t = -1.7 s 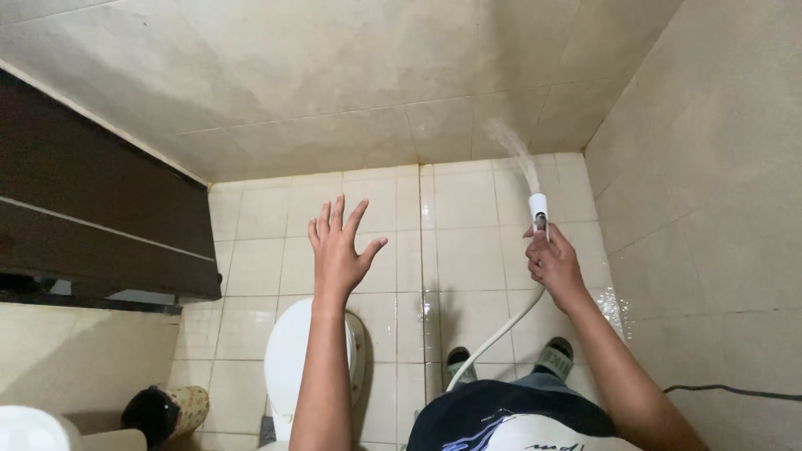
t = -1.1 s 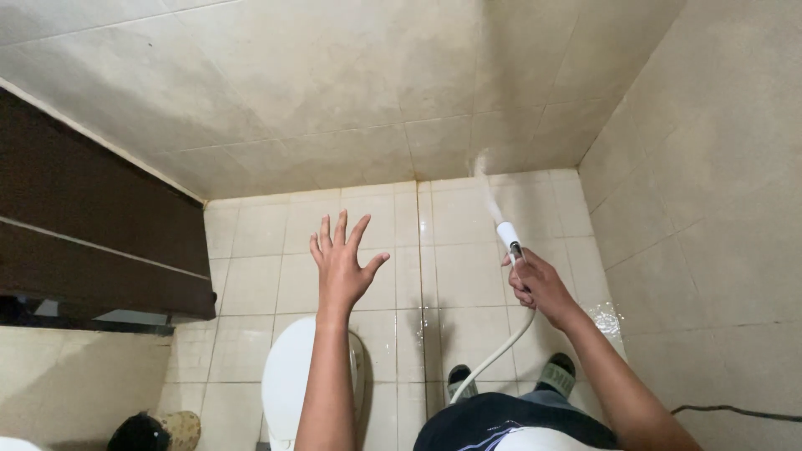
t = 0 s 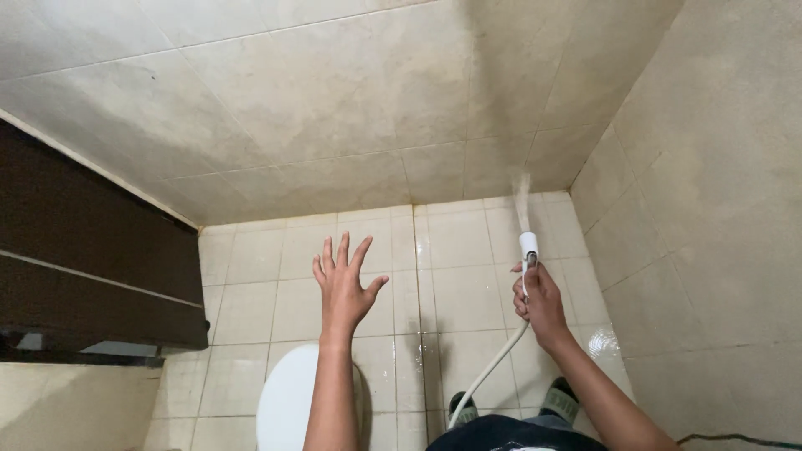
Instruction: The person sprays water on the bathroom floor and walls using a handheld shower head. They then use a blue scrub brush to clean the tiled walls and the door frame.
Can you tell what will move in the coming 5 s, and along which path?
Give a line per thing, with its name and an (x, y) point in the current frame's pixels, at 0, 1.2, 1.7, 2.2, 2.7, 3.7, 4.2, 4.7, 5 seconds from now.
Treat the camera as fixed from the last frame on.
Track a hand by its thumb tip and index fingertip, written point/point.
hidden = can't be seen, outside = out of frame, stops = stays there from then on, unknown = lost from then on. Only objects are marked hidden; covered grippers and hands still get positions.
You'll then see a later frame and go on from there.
white handheld shower sprayer: (530, 252) (552, 252) (516, 254) (563, 246) (553, 239) (569, 243) (568, 256) (544, 265) (563, 269)
left hand: (388, 280)/(368, 237) (390, 277)/(371, 235) (393, 278)/(374, 235) (392, 279)/(373, 236) (392, 278)/(374, 237) (391, 281)/(372, 241) (394, 278)/(376, 238) (398, 278)/(382, 237) (399, 279)/(384, 240)
right hand: (532, 266)/(514, 272) (550, 265)/(534, 270) (518, 268)/(502, 272) (553, 259)/(546, 262) (537, 260)/(543, 260) (555, 251)/(571, 258) (558, 265)/(572, 273) (533, 274)/(548, 281) (551, 279)/(565, 287)

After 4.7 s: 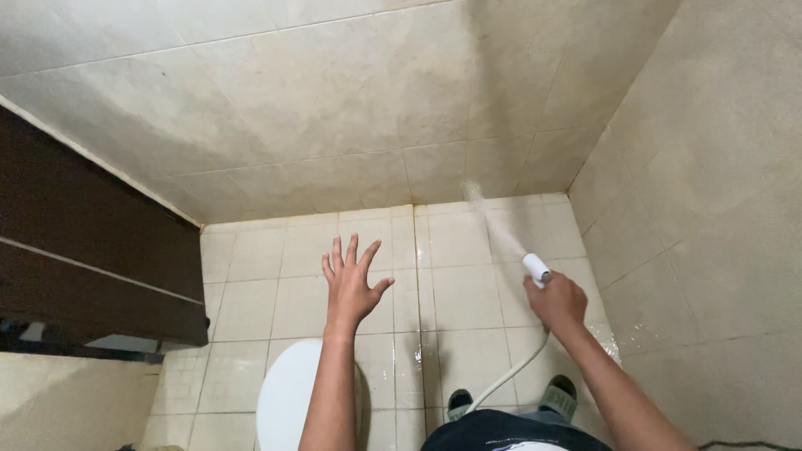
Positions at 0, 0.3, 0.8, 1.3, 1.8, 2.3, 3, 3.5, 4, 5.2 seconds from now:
white handheld shower sprayer: (538, 271) (555, 274) (566, 280) (596, 279) (538, 288) (581, 282) (415, 330) (343, 439) outside outside
left hand: (393, 282)/(377, 241) (393, 283)/(379, 244) (370, 285)/(381, 255) (375, 277)/(377, 279) (381, 278)/(382, 272) (394, 289)/(392, 274) (440, 343)/(424, 322) (407, 389)/(383, 381) outside outside
right hand: (527, 280)/(541, 286) (545, 284)/(558, 292) (554, 287)/(570, 296) (580, 284)/(596, 295) (524, 292)/(534, 304) (563, 288)/(571, 304) (421, 331)/(423, 298) (368, 406)/(351, 366) outside outside

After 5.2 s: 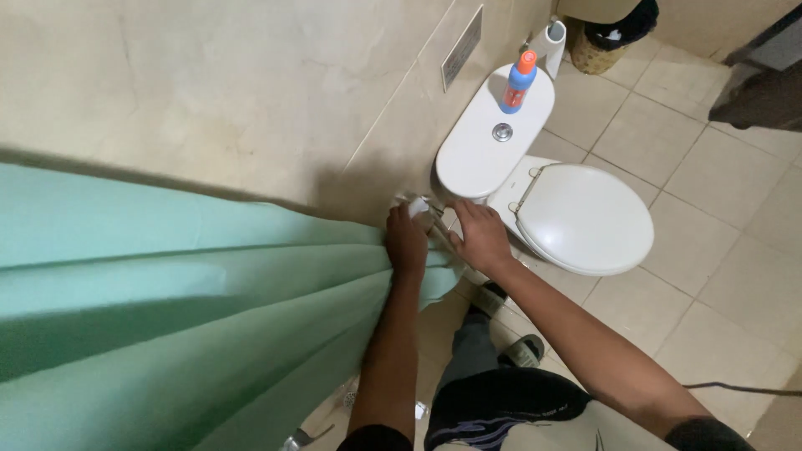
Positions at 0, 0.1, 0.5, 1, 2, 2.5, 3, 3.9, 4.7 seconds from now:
white handheld shower sprayer: (416, 207) (406, 193) (411, 178) (413, 171) (388, 210) (376, 214) outside stops
left hand: (415, 218)/(406, 205) (413, 212)/(404, 204) (416, 215)/(408, 209) (417, 214)/(408, 204) (393, 239)/(384, 228) (398, 237)/(371, 239) (413, 314)/(396, 309) outside outside
right hand: (451, 234)/(451, 205) (453, 237)/(456, 209) (474, 235)/(483, 211) (487, 233)/(495, 215) (481, 227)/(486, 212) (477, 214)/(482, 199) (450, 236)/(445, 213) outside outside

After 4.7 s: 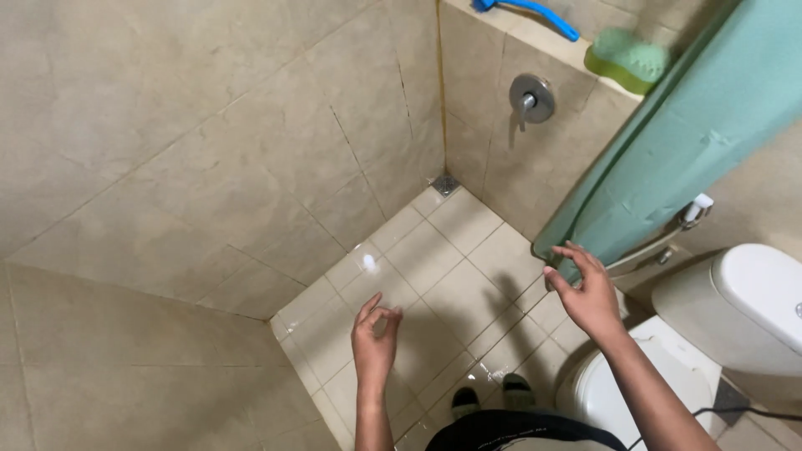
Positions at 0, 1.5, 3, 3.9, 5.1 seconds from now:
left hand: (397, 311)/(397, 315) (407, 319)/(393, 304) (349, 342)/(362, 335) (350, 334)/(365, 312) (398, 171)/(404, 170)
right hand: (547, 270)/(555, 248) (565, 270)/(573, 236) (611, 249)/(599, 288) (585, 245)/(568, 246) (452, 155)/(444, 143)

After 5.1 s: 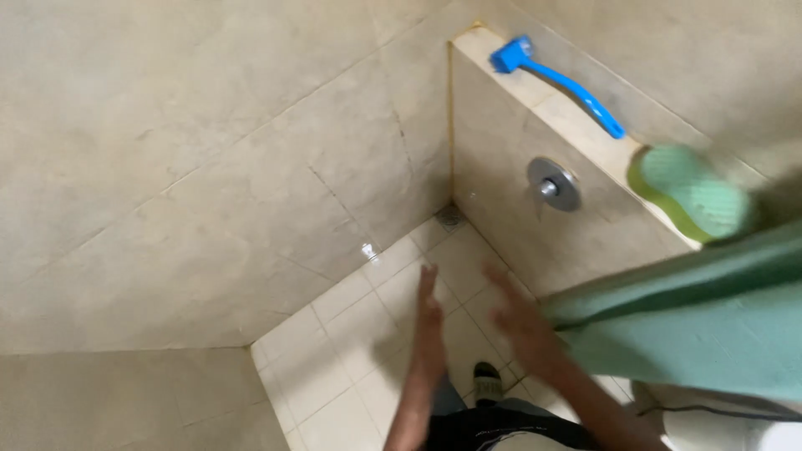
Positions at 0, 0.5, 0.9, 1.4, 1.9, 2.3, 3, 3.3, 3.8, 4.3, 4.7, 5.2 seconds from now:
blue long-handled scrub brush: (555, 78) (555, 78) (555, 78) (555, 78) (359, 229) (417, 234) (338, 303) (196, 406) outside outside outside hidden
left hand: (421, 297)/(428, 279) (439, 263)/(448, 218) (442, 248)/(438, 205) (357, 272)/(354, 235) (295, 311)/(292, 287) (283, 357)/(272, 339) outside outside outside outside outside outside
right hand: (496, 300)/(489, 266) (463, 246)/(459, 200) (458, 247)/(449, 207) (389, 279)/(378, 260) (408, 245)/(409, 245) (452, 262)/(456, 248) (381, 305)/(375, 314) (278, 388)/(273, 389) outside outside outside outside

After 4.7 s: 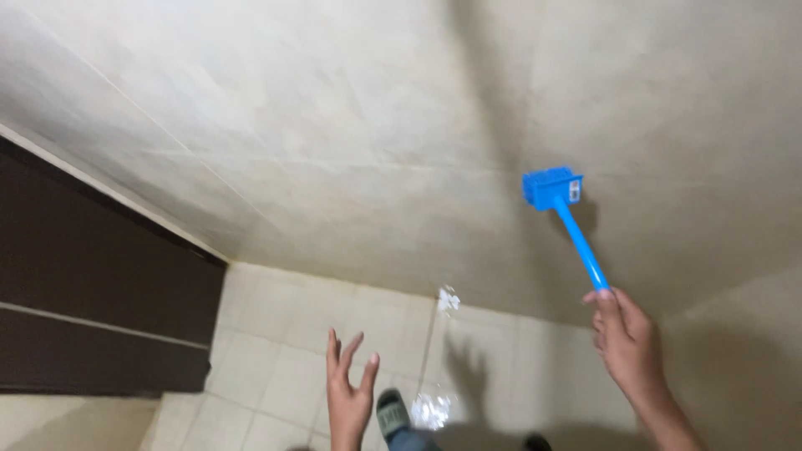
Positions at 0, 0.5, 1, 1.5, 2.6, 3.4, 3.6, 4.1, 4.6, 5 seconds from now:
blue long-handled scrub brush: (580, 243) (451, 153) (467, 210) (481, 235) (472, 223) (472, 223) (487, 212) (452, 217) (458, 216) (470, 212)
left hand: (370, 355)/(357, 334) (284, 295)/(279, 274) (303, 282)/(303, 260) (335, 284)/(320, 250) (348, 280)/(334, 239) (350, 276)/(348, 249) (346, 292)/(343, 267) (349, 277)/(352, 258) (342, 299)/(345, 283) (323, 282)/(323, 265)
right hand: (598, 293)/(580, 302) (503, 219)/(488, 229) (491, 259)/(489, 279) (498, 283)/(493, 303) (494, 275)/(496, 290) (492, 271)/(496, 288) (502, 268)/(500, 283) (475, 279)/(466, 280) (478, 281)/(480, 264) (488, 285)/(502, 257)

